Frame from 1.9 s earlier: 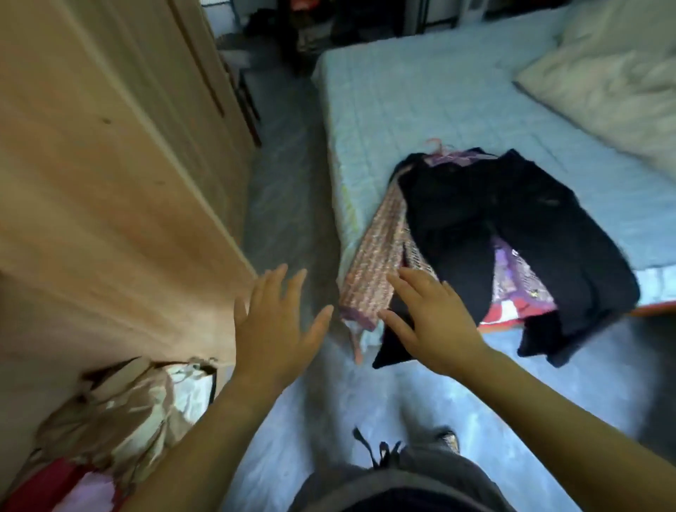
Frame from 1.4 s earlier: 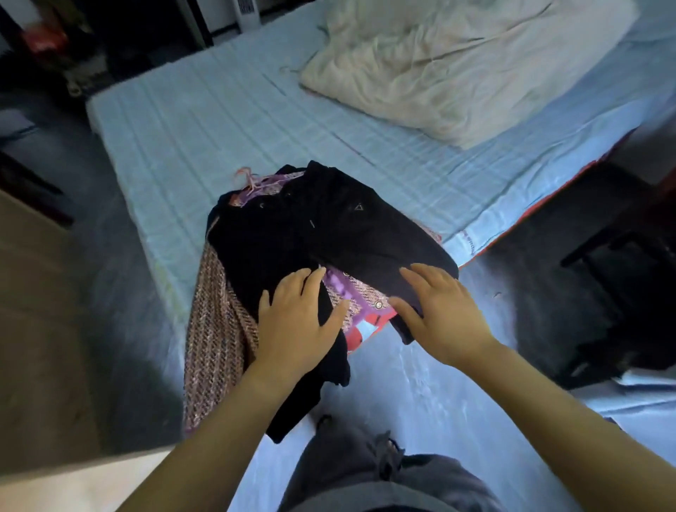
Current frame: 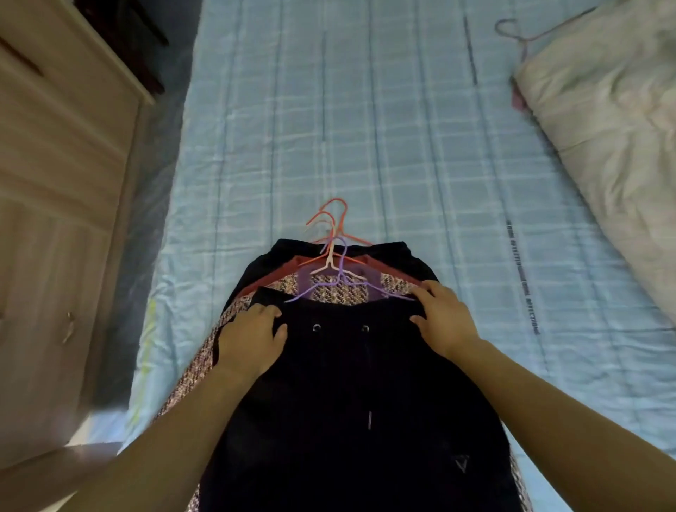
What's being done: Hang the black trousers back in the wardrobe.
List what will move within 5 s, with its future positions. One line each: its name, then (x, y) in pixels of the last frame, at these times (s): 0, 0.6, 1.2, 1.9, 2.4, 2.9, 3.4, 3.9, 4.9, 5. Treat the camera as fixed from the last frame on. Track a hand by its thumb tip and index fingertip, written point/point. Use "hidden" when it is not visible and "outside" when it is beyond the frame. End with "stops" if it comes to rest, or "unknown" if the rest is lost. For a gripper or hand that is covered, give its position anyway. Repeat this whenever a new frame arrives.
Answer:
black trousers on purple hanger: (349, 422) (347, 411) (347, 414) outside outside outside outside hidden hidden hidden
left hand: (284, 325)/(278, 312) (287, 315)/(284, 291) (295, 312)/(295, 313) (222, 423)/(228, 415) outside unknown
right hand: (411, 315)/(411, 286) (401, 304)/(402, 298) (394, 309)/(392, 303) (396, 464)/(381, 447) outside unknown

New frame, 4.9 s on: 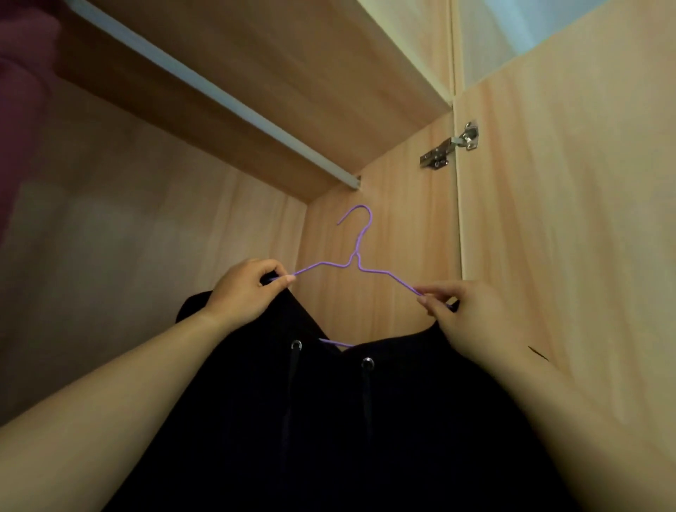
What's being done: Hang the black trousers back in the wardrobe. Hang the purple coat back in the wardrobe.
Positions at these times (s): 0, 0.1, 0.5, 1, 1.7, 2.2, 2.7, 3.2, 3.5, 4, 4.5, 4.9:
black trousers on purple hanger: (333, 438) (333, 405) (342, 344) (354, 312) (338, 348) (318, 367) stops
left hand: (292, 278)/(284, 289) (289, 268)/(282, 279) (273, 235)/(269, 217) (295, 258)/(289, 239) (291, 313)/(294, 290) (292, 397)/(292, 359) outside unknown
right hand: (418, 296)/(409, 290) (405, 280)/(398, 276) (374, 217)/(371, 216) (367, 187)/(362, 186) (356, 229)/(373, 200) (343, 397)/(368, 355) outside unknown

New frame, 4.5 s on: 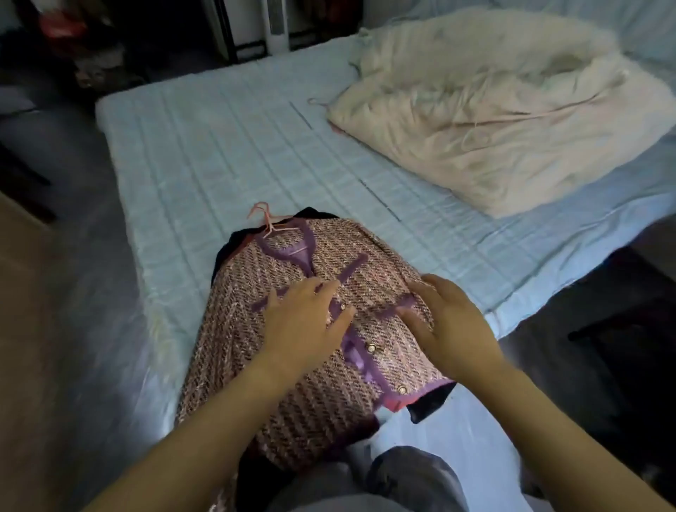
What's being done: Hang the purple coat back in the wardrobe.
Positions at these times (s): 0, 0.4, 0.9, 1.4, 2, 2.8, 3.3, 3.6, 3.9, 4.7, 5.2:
purple tweed coat on pink hanger: (327, 338) (327, 338) (327, 338) (319, 319) (321, 302) (339, 340) outside outside hidden hidden hidden
left hand: (351, 306)/(337, 276) (297, 266)/(278, 271) (277, 228)/(262, 240) (254, 236)/(247, 248) (256, 221)/(249, 237) (223, 335)/(200, 352) unknown
right hand: (401, 309)/(408, 290) (350, 258)/(349, 252) (315, 218)/(314, 215) (308, 226)/(303, 221) (308, 208)/(302, 205) (292, 259)/(264, 256) outside unknown

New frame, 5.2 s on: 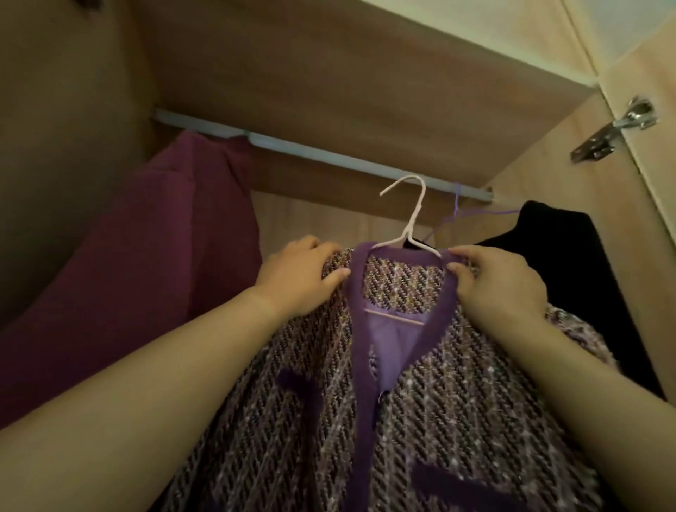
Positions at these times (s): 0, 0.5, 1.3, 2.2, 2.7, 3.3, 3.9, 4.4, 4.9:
purple tweed coat on pink hanger: (375, 406) (337, 302) (317, 292) (317, 323) (323, 321) (301, 400) outside hidden hidden
left hand: (348, 265)/(341, 241) (311, 249)/(304, 229) (311, 258)/(302, 234) (318, 282)/(296, 257) (311, 280)/(294, 261) (341, 402)/(310, 348) outside unknown
right hand: (454, 258)/(449, 247) (376, 196)/(372, 193) (351, 203)/(349, 197) (371, 231)/(400, 204) (361, 223)/(387, 190) (390, 391)/(417, 346) outside unknown

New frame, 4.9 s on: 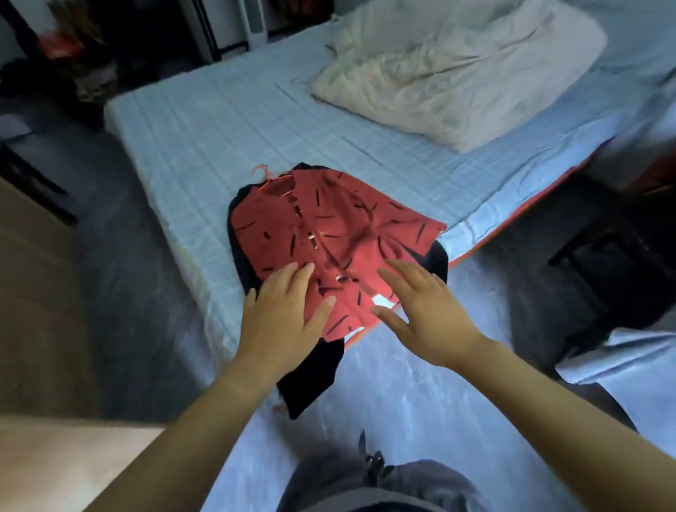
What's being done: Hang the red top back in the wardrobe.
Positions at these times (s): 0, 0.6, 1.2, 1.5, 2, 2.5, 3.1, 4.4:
red top with black dashes on orange hanger: (327, 248) (327, 248) (327, 248) (327, 248) (314, 236) (320, 207) (313, 253) outside
left hand: (331, 298)/(310, 268) (305, 173)/(292, 173) (260, 181)/(248, 185) (256, 182)/(248, 192) (255, 190)/(248, 196) (250, 151)/(245, 170) (206, 251)/(206, 280) unknown
right hand: (373, 307)/(379, 276) (343, 182)/(349, 179) (307, 163)/(306, 159) (301, 169)/(300, 162) (294, 161)/(293, 166) (301, 127)/(294, 129) (247, 173)/(231, 178) unknown

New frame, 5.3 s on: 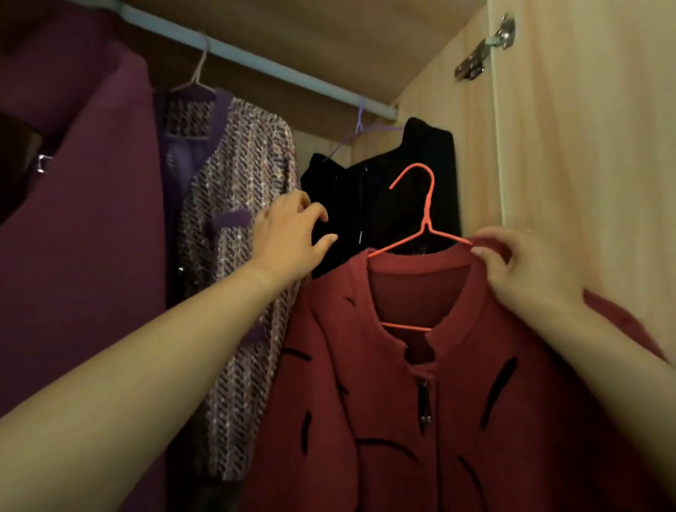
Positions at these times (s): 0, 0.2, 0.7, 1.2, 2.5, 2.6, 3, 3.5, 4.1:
purple tweed coat on pink hanger: (227, 280) (235, 258) (224, 260) (214, 267) (204, 289) (197, 274) (113, 237) (98, 177) (92, 176)
red top with black dashes on orange hanger: (423, 406) (395, 359) (390, 351) (397, 420) (349, 299) (338, 285) (301, 242) (268, 204) (265, 191)
left hand: (334, 235)/(322, 219) (308, 220)/(302, 193) (301, 254)/(302, 216) (249, 274)/(260, 244) (242, 161)/(215, 113) (245, 134)/(220, 79) (185, 66)/(171, 46) (178, 62)/(162, 50) (126, 74)/(121, 64)
right hand: (476, 249)/(472, 237) (453, 216)/(448, 209) (428, 239)/(424, 229) (434, 269)/(430, 257) (401, 169)/(397, 156) (387, 163)/(382, 153) (338, 130)/(333, 121) (307, 89)/(303, 82) (298, 89)/(297, 84)

